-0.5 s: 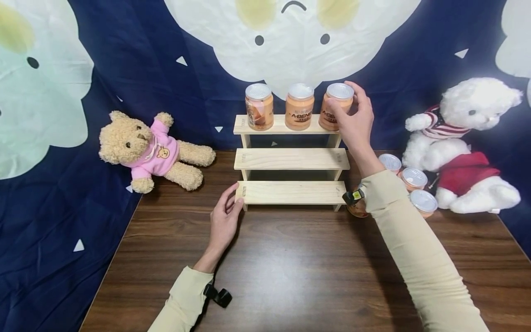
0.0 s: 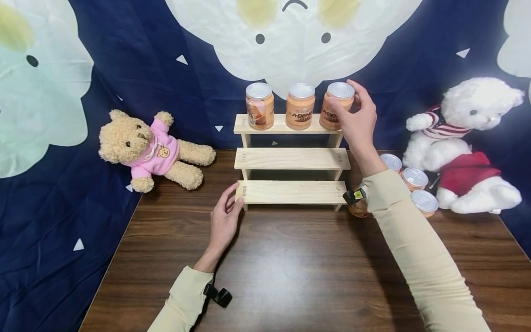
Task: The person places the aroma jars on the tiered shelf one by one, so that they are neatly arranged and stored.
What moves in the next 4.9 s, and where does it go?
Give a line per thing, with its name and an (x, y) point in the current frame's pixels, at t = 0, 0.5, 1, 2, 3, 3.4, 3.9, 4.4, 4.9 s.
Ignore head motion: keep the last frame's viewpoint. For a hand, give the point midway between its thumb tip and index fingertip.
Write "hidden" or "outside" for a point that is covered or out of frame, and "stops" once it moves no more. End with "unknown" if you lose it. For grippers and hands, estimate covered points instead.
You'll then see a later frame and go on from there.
right hand: (331, 87) (334, 89) (349, 90) (370, 133) (419, 186) (440, 194) (426, 201) (419, 203) (417, 201)

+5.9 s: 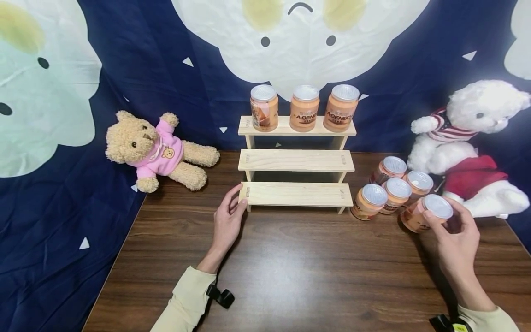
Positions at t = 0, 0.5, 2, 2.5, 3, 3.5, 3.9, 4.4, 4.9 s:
orange aroma jar with silver lid: (426, 214) (437, 211) (352, 190) (316, 185) (296, 173) (287, 159) (287, 154) (280, 150) (266, 148)
right hand: (430, 205) (444, 201) (348, 177) (308, 172) (287, 160) (278, 144) (277, 139) (272, 135) (255, 136)

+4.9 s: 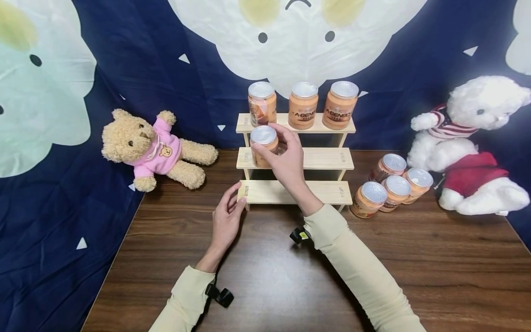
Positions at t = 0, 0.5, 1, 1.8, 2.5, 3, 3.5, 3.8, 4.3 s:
right hand: (253, 134) (252, 132) (253, 132) (263, 134) (280, 138) (297, 147) (316, 159) (340, 160) (368, 164)

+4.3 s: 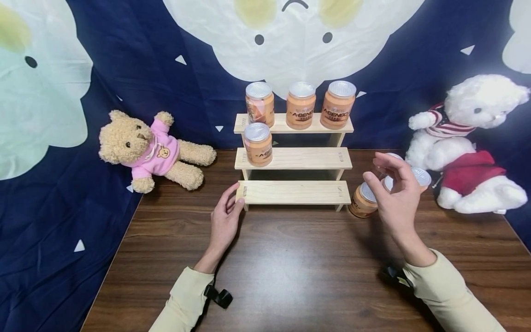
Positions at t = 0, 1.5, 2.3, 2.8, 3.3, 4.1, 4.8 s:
orange aroma jar with silver lid: (420, 182) (420, 182) (412, 185) (413, 185) (415, 187) (432, 183) (437, 182)
right hand: (366, 164) (416, 173) (414, 175) (411, 176) (415, 178) (436, 172) (443, 168)

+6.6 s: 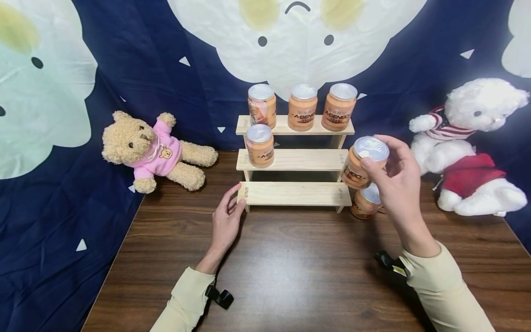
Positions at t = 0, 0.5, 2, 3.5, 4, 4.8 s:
orange aroma jar with silver lid: (363, 163) (333, 161) (299, 149) stops
right hand: (362, 148) (326, 148) (295, 135) (302, 133) (313, 136) (347, 148)

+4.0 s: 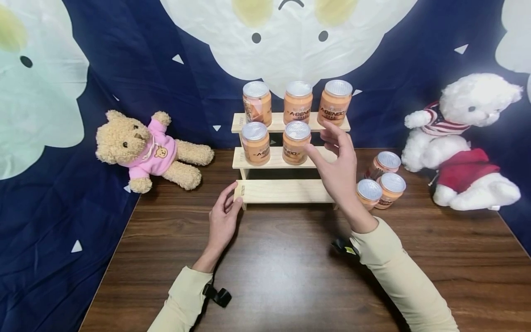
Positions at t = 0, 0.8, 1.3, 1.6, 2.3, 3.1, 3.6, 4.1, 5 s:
orange aroma jar with silver lid: (389, 191) (389, 191) (389, 191) (389, 191) (389, 191) (389, 191) (389, 191) (389, 190) (400, 189)
right hand: (308, 133) (342, 145) (364, 154) (374, 159) (388, 171) (391, 183) (387, 183) (386, 184) (402, 179)

